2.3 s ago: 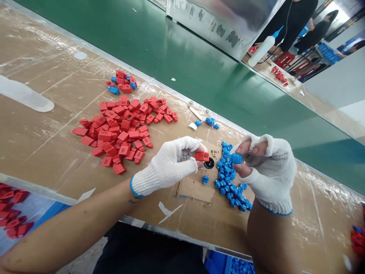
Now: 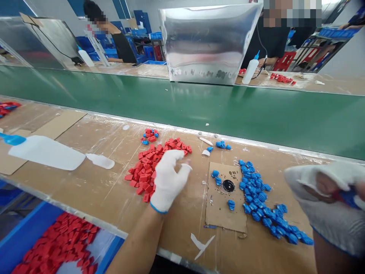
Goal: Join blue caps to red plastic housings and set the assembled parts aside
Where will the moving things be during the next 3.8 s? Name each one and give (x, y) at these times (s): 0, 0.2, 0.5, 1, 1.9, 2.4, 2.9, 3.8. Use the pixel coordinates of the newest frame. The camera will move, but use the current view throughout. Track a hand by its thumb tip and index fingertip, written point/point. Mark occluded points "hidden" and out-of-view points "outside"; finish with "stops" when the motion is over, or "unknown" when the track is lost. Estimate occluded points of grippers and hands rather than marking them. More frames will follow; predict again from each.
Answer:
red plastic housing: hidden (349, 184) (338, 204) (330, 219) stops
red plastic housing: hidden hidden hidden (199, 148) (204, 163) (212, 172) (214, 173) (207, 165)
blue plastic cap: hidden hidden hidden hidden (316, 216) (243, 172) (233, 177) (240, 180)
left hand: (186, 161)/(186, 157) (166, 150)/(164, 145) (170, 148)/(176, 143) (190, 149)/(189, 146) (204, 156)/(197, 154) (217, 175)/(216, 175) (219, 171)/(221, 172) (215, 167)/(208, 157)

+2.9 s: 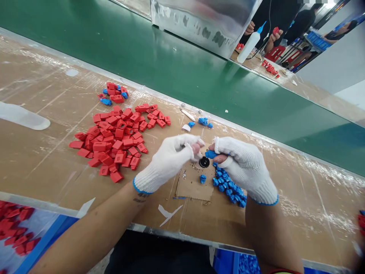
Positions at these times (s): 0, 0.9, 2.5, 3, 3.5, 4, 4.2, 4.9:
red plastic housing: (196, 148) (189, 137) hidden (274, 172) (278, 183) (284, 195) stops
blue plastic cap: (211, 155) (216, 158) hidden hidden hidden (280, 190) stops
red plastic housing: hidden hidden hidden (174, 129) (181, 132) (179, 129) (179, 129) (185, 135)
blue plastic cap: hidden hidden hidden hidden hidden (207, 162) (203, 162) (219, 153)
left hand: (199, 147)/(201, 148) (196, 142)/(190, 131) (164, 128)/(174, 124) (173, 134)/(175, 127) (187, 134)/(178, 128) (190, 133)/(177, 125) (188, 134)/(177, 126) (191, 139)/(178, 132)
right hand: (214, 154)/(212, 160) (221, 156)/(216, 162) (284, 168)/(278, 164) (271, 174)/(265, 174) (254, 171)/(250, 173) (216, 162)/(205, 161) (210, 161)/(201, 160) (221, 156)/(224, 151)

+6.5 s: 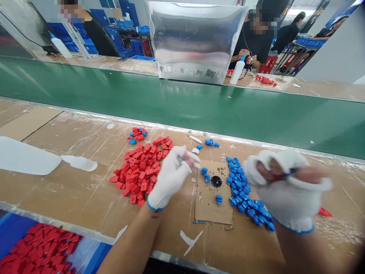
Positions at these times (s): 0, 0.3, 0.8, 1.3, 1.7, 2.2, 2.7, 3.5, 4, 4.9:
red plastic housing: (277, 176) (290, 193) (301, 207) stops
blue plastic cap: (290, 173) (294, 194) (297, 211) stops
red plastic housing: hidden hidden (178, 154) (190, 160) (193, 161) (194, 156) (192, 153) (206, 170) (205, 173) hidden
blue plastic cap: hidden hidden hidden (248, 180) (230, 181) (222, 179) (226, 179) (224, 168) (213, 172) hidden
left hand: (192, 160)/(186, 159) (167, 157)/(175, 153) (179, 156)/(179, 152) (190, 163)/(190, 162) (194, 167)/(194, 162) (194, 162)/(188, 158) (191, 158)/(184, 156) (207, 180)/(198, 170) (208, 182)/(199, 174) (168, 155)/(168, 148)
right hand: (315, 168)/(276, 180) (303, 162)/(307, 160) (307, 190)/(299, 188) (259, 186)/(250, 180) (241, 184)/(237, 190) (226, 181)/(221, 185) (229, 180)/(216, 178) (217, 172)/(222, 171) (210, 174)/(215, 183) (291, 172)/(286, 168)

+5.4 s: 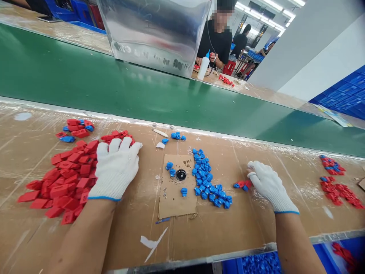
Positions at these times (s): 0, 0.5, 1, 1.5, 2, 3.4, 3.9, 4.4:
red plastic housing: hidden hidden (149, 152) (143, 148) (143, 146) (165, 173) (221, 176) (251, 177)
blue plastic cap: hidden hidden (198, 163) (179, 174) (184, 173) (171, 172) (224, 179) (252, 182)
left hand: (133, 153)/(137, 147) (135, 159)/(143, 154) (149, 155)/(146, 151) (144, 149)/(133, 151) (142, 142)/(139, 145) (167, 164)/(167, 165) (125, 157)/(120, 152) (132, 154)/(129, 147)
right hand: (250, 171)/(247, 169) (209, 162)/(203, 162) (202, 167)/(203, 172) (186, 172)/(177, 176) (195, 171)/(184, 170) (163, 188)/(162, 182) (260, 151)/(256, 146) (285, 163)/(274, 160)

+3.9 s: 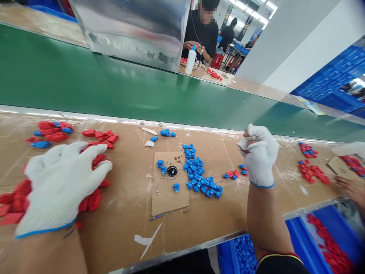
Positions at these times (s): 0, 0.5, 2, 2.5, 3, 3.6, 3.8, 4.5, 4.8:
red plastic housing: (211, 168) (240, 167) (240, 167) (240, 167) (240, 167) (240, 167) (240, 167) (240, 167) hidden
blue plastic cap: (214, 171) (241, 171) (241, 171) (241, 171) (241, 171) (241, 171) (241, 171) (241, 171) hidden
red plastic housing: hidden (112, 150) hidden (119, 146) (121, 147) (151, 164) (152, 167) (161, 181) hidden
blue plastic cap: hidden hidden hidden (172, 171) (177, 165) (163, 161) (161, 163) (171, 177) hidden
left hand: (112, 158)/(106, 154) (119, 155)/(115, 148) unknown
right hand: (246, 142)/(242, 137) (269, 151)/(259, 149) (143, 163)/(135, 172) (177, 170)/(170, 173) (183, 164)/(176, 164) (163, 166)/(168, 164) (162, 164)/(165, 167) (165, 188)/(160, 180) (219, 144)/(216, 146)

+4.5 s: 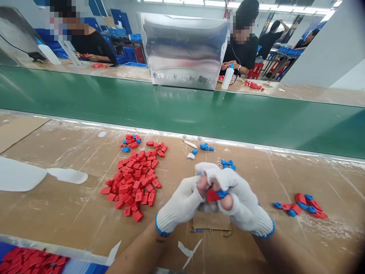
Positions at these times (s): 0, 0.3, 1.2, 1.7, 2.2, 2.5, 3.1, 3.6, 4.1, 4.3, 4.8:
red plastic housing: (213, 195) hidden hidden hidden hidden hidden hidden hidden hidden hidden (275, 197)
red plastic housing: hidden hidden hidden (182, 165) (179, 162) (178, 161) (182, 161) (184, 162) (184, 165) (191, 168) (203, 181)
blue plastic cap: hidden hidden hidden hidden (215, 184) (213, 187) (218, 182) (218, 181) (219, 181) (225, 173) (221, 179)
left hand: (206, 184)/(208, 194) (174, 160)/(172, 152) (178, 173)/(177, 176) (182, 168)/(182, 162) (179, 162)/(183, 159) (179, 162)/(183, 156) (181, 163)/(183, 156) (183, 166)/(186, 159) (186, 169)/(184, 168) (194, 171)/(187, 171) (209, 185)/(201, 178)
right hand: (228, 204)/(217, 195) (272, 166)/(266, 167) (257, 205)/(257, 209) (246, 189)/(241, 193) (222, 185)/(217, 189) (220, 185)/(214, 190) (227, 180)/(219, 187) (219, 184)/(215, 191) (223, 181)/(220, 184) (224, 175)/(225, 173) (218, 183)/(221, 177)

